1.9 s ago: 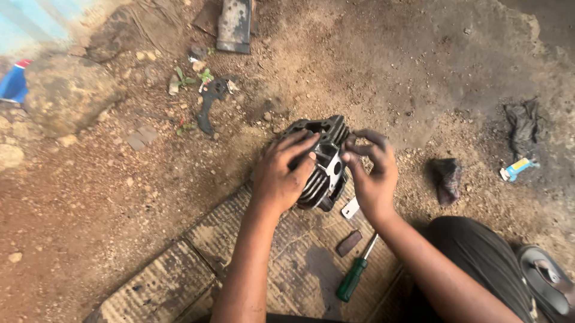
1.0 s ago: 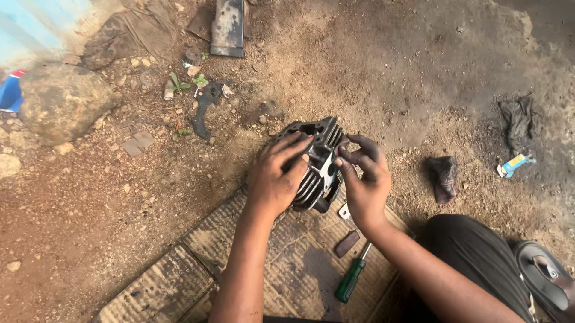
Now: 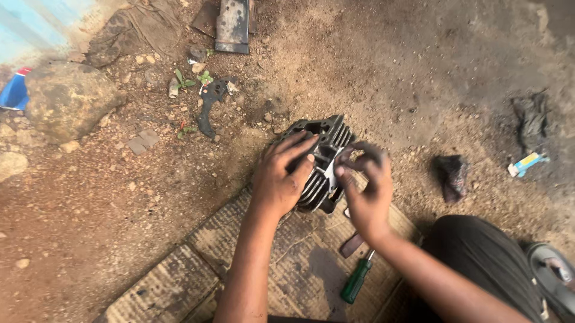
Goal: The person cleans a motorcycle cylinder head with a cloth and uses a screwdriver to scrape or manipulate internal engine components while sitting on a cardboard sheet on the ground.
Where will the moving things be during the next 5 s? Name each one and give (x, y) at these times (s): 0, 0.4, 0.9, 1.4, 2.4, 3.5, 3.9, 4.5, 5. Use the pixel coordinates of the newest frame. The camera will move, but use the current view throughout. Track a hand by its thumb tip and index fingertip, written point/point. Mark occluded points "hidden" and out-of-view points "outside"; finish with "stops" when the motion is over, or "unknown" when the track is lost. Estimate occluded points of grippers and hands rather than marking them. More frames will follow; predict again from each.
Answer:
small folded brown sandpaper piece: (342, 159) (332, 166) (341, 156) (330, 171) (337, 167) (348, 146) (334, 170) (338, 167) (333, 168)
right hand: (329, 179)/(336, 168) (329, 175)/(338, 167) (330, 175)/(338, 172) (330, 174)/(337, 168) (334, 171)/(340, 169) (338, 167)/(349, 155) (334, 171)/(342, 158) (336, 171)/(345, 159) (326, 184)/(335, 177)

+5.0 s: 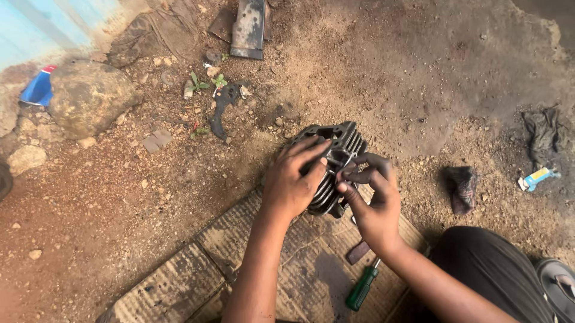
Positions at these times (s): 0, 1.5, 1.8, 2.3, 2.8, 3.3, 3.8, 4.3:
small folded brown sandpaper piece: (346, 172) (350, 168) (352, 168) (353, 167) (346, 176) (353, 161) (362, 148) hidden
right hand: (339, 187)/(348, 182) (344, 180)/(353, 176) (347, 179)/(354, 175) (346, 179)/(354, 174) (343, 182)/(352, 171) (348, 174)/(354, 168) (359, 159)/(370, 143) (382, 162)/(378, 157)

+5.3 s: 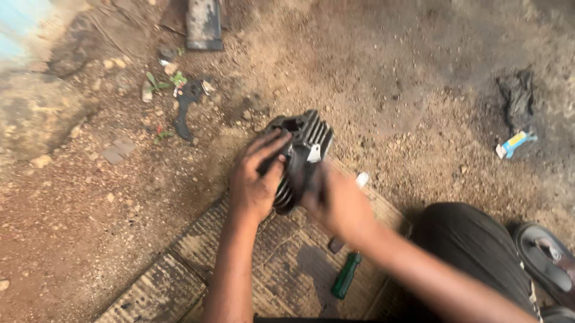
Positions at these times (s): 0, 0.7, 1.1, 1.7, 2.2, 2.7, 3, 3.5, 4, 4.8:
small folded brown sandpaper piece: hidden (335, 191) (335, 191) (344, 150) (311, 172) (312, 172) (308, 173) (312, 172) (312, 169) (310, 167)
dirty dark maroon rag: (308, 178) (389, 143) (403, 197) stops
right hand: (307, 195)/(316, 183) (403, 135)/(396, 123) (343, 183)/(352, 170) (352, 154)/(348, 141) (330, 181)/(307, 171) (327, 182)/(314, 172) (313, 180)/(310, 174) (315, 163)/(318, 184) (319, 175)/(319, 163) (314, 168)/(327, 169)

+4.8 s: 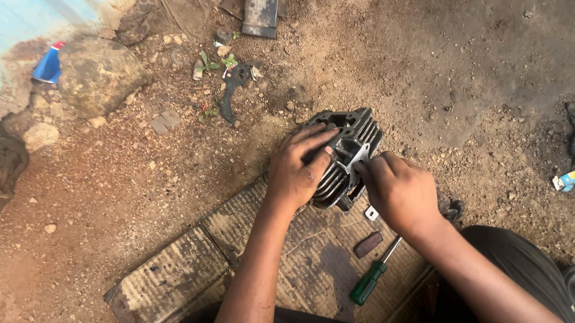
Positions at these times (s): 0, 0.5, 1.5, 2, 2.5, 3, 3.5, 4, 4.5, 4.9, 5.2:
finned metal cylinder head: (337, 158) (340, 160) (340, 161) (339, 165) (340, 178) (336, 182) (328, 173) (326, 167) (328, 167) stops
small folded brown sandpaper piece: (358, 167) (361, 169) (361, 171) (359, 175) hidden hidden hidden (353, 174) (353, 171) (384, 173) (365, 225)
left hand: (331, 152)/(332, 136) (331, 155)/(334, 137) (329, 158)/(332, 137) (329, 157)/(329, 140) (311, 157)/(318, 154) (326, 180)/(316, 161) (335, 203)/(304, 168) (333, 198)/(301, 177) (333, 194)/(305, 173) (334, 194)/(303, 175) (332, 199)/(308, 178)
right hand: (361, 169)/(374, 172) (362, 182)/(368, 171) (362, 171)/(371, 175) (363, 195)/(366, 174) (358, 184)/(371, 183) (344, 168)/(356, 167) (353, 153)/(349, 166) (362, 183)/(359, 173) (358, 162)/(360, 179) (407, 176)/(404, 197) (380, 231)/(387, 235)

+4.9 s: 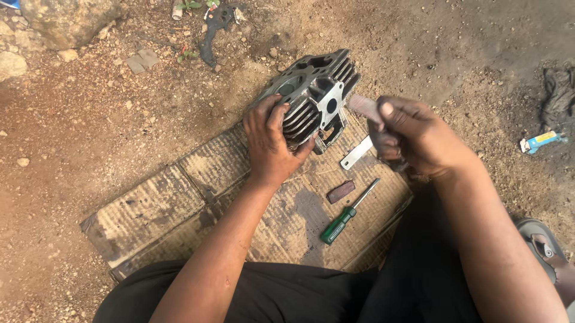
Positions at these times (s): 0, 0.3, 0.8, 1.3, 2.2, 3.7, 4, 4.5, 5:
finned metal cylinder head: (310, 100) (313, 101) (312, 106) (312, 100) (254, 57) (198, 74) (183, 67) (221, 74) (296, 100)
small folded brown sandpaper piece: (363, 107) (343, 163) (313, 200) stops
dirty dark maroon rag: (409, 170) (408, 165) (408, 158) (407, 153) (405, 100) (374, 120) (375, 119) (376, 126) (344, 139)
left hand: (315, 132)/(283, 106) (313, 138)/(287, 108) (304, 138)/(282, 102) (304, 136)/(283, 101) (245, 59)/(211, 51) (146, 95)/(157, 74) (129, 100)/(146, 82) (182, 98)/(202, 75) (267, 114)/(288, 112)
right hand: (383, 107)/(379, 129) (356, 166)/(363, 171) (363, 166)/(343, 135) (398, 142)/(398, 128) (432, 65)/(424, 66) (377, 93)/(379, 92) (378, 93)/(380, 92) (370, 101)/(371, 99) (360, 95)/(350, 88)

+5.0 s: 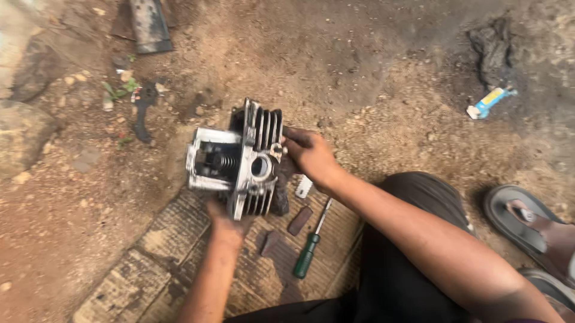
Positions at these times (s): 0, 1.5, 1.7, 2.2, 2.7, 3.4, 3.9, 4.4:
finned metal cylinder head: (238, 160) (226, 182) (220, 186) (195, 176) (199, 164) (193, 187) (210, 207) (224, 231)
dirty dark maroon rag: (284, 184) hidden (299, 197) (240, 146) (246, 172) (318, 155) (308, 192) (310, 207)
left hand: (211, 182)/(236, 171) (207, 177)/(194, 159) (202, 181)/(190, 156) (122, 184)/(130, 175) (155, 169)/(157, 172) (140, 180)/(131, 177) (149, 171)/(151, 173) (183, 172)/(190, 174)
right hand: (284, 141)/(277, 136) (291, 187)/(288, 180) (281, 185)/(279, 183) (268, 173)/(262, 162) (265, 180)/(257, 175) (344, 107)/(341, 109) (315, 205)/(296, 190) (287, 174)/(278, 171)

